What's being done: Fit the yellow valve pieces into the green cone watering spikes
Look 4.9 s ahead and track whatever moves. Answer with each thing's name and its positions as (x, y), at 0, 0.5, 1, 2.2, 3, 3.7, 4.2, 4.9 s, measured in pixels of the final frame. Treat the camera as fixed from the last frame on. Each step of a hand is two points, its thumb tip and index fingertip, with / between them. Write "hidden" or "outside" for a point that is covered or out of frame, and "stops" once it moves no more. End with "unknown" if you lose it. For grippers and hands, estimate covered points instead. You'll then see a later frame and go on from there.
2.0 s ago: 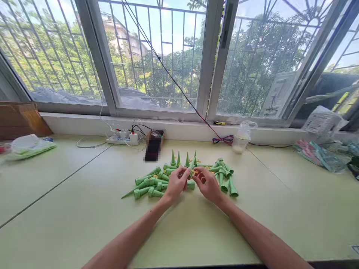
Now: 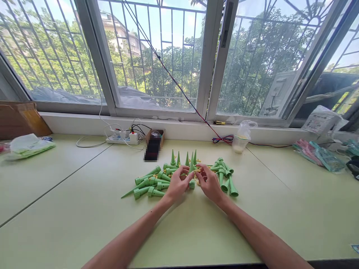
right hand: (196, 173)/(195, 167) (196, 172)/(195, 172) (196, 172)/(199, 181) (194, 174)/(194, 170) (197, 172)/(199, 178) (199, 170)/(201, 179) (196, 172)/(195, 169) (196, 172)/(198, 179)

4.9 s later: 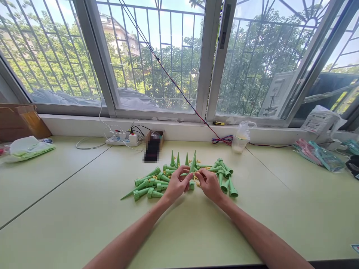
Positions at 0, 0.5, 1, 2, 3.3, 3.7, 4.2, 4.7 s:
right hand: (196, 172)/(198, 180) (196, 172)/(198, 183) (195, 174)/(195, 175) (199, 172)/(200, 181) (196, 174)/(194, 174) (196, 174)/(199, 183) (196, 171)/(198, 184) (197, 171)/(198, 179)

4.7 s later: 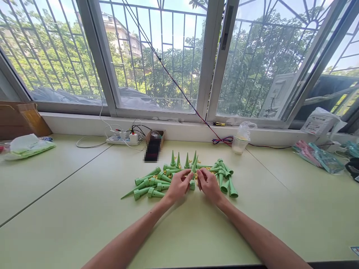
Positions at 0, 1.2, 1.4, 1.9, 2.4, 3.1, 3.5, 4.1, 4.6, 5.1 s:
green cone watering spike: (194, 168) (193, 170) (193, 169) (195, 173) (194, 173) (189, 173) stops
yellow valve piece: (197, 173) (196, 175) (196, 174) (198, 174) (197, 174) (192, 175) (192, 177) (192, 178) (193, 177) (191, 175)
left hand: (196, 173)/(196, 174) (195, 175)/(193, 174) (195, 176)/(193, 174) (198, 180)/(195, 175) (198, 178)/(197, 176) (191, 169)/(190, 178) (190, 169)/(188, 178) (191, 172)/(189, 179) (193, 174)/(190, 180) (190, 168)/(188, 176)
right hand: (197, 171)/(198, 179) (195, 175)/(198, 181) (196, 174)/(199, 180) (198, 172)/(202, 182) (197, 171)/(201, 182) (193, 176)/(192, 174) (192, 178)/(192, 182) (193, 178)/(196, 187) (193, 175)/(197, 185) (192, 175)/(193, 180)

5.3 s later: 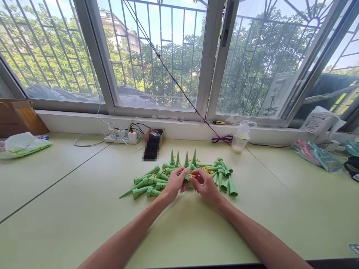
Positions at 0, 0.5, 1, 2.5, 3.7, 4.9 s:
right hand: (190, 178)/(191, 177) (191, 179)/(190, 179) (191, 179)/(192, 184) (192, 178)/(196, 183) (188, 180)/(193, 187) (188, 183)/(195, 187)

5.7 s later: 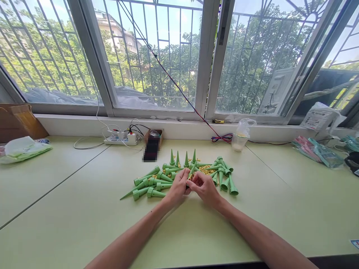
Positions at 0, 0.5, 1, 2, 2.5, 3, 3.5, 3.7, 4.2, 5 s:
green cone watering spike: (191, 173) (190, 174) (194, 176) (197, 182) (196, 181) (196, 178) (198, 180) (198, 182) (194, 181) (186, 176)
left hand: (193, 170)/(189, 177) (191, 168)/(191, 175) (194, 172)/(195, 179) (205, 187)/(201, 181) (202, 187)/(202, 179) (201, 184)/(201, 173) (204, 188)/(202, 177) (204, 187)/(200, 185) (197, 183)/(194, 186) (195, 172)/(193, 174)
right hand: (188, 182)/(196, 186) (198, 171)/(198, 178) (200, 168)/(197, 170) (203, 169)/(204, 175) (202, 169)/(204, 175) (204, 167)/(206, 174) (203, 168)/(204, 175) (200, 170)/(201, 178) (205, 164)/(205, 170) (199, 174)/(198, 176)

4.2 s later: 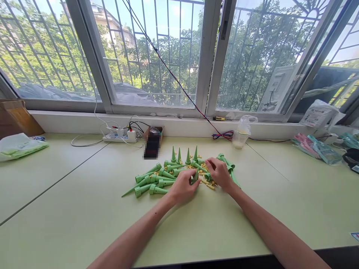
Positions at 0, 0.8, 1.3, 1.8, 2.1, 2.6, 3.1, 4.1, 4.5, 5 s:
green cone watering spike: (195, 177) (188, 172) (188, 173) (190, 175) (191, 177) (195, 179) (197, 179) (189, 170) stops
small yellow valve piece: hidden hidden (201, 171) (202, 164) (202, 163) (203, 161) (203, 162) (202, 162) (200, 163) (197, 166)
left hand: (199, 180)/(195, 182) (196, 168)/(194, 170) (193, 167)/(194, 171) (198, 173)/(194, 171) (198, 177)/(195, 178) (200, 182)/(198, 183) (200, 185)/(197, 187) (195, 167)/(192, 169) stops
right hand: (206, 161)/(206, 166) (200, 171)/(199, 173) (201, 172)/(201, 173) (203, 164)/(202, 165) (204, 164)/(202, 164) (204, 163)/(202, 163) (205, 163)/(202, 163) (204, 163)/(200, 164) (203, 165)/(199, 166) (200, 168)/(196, 169)

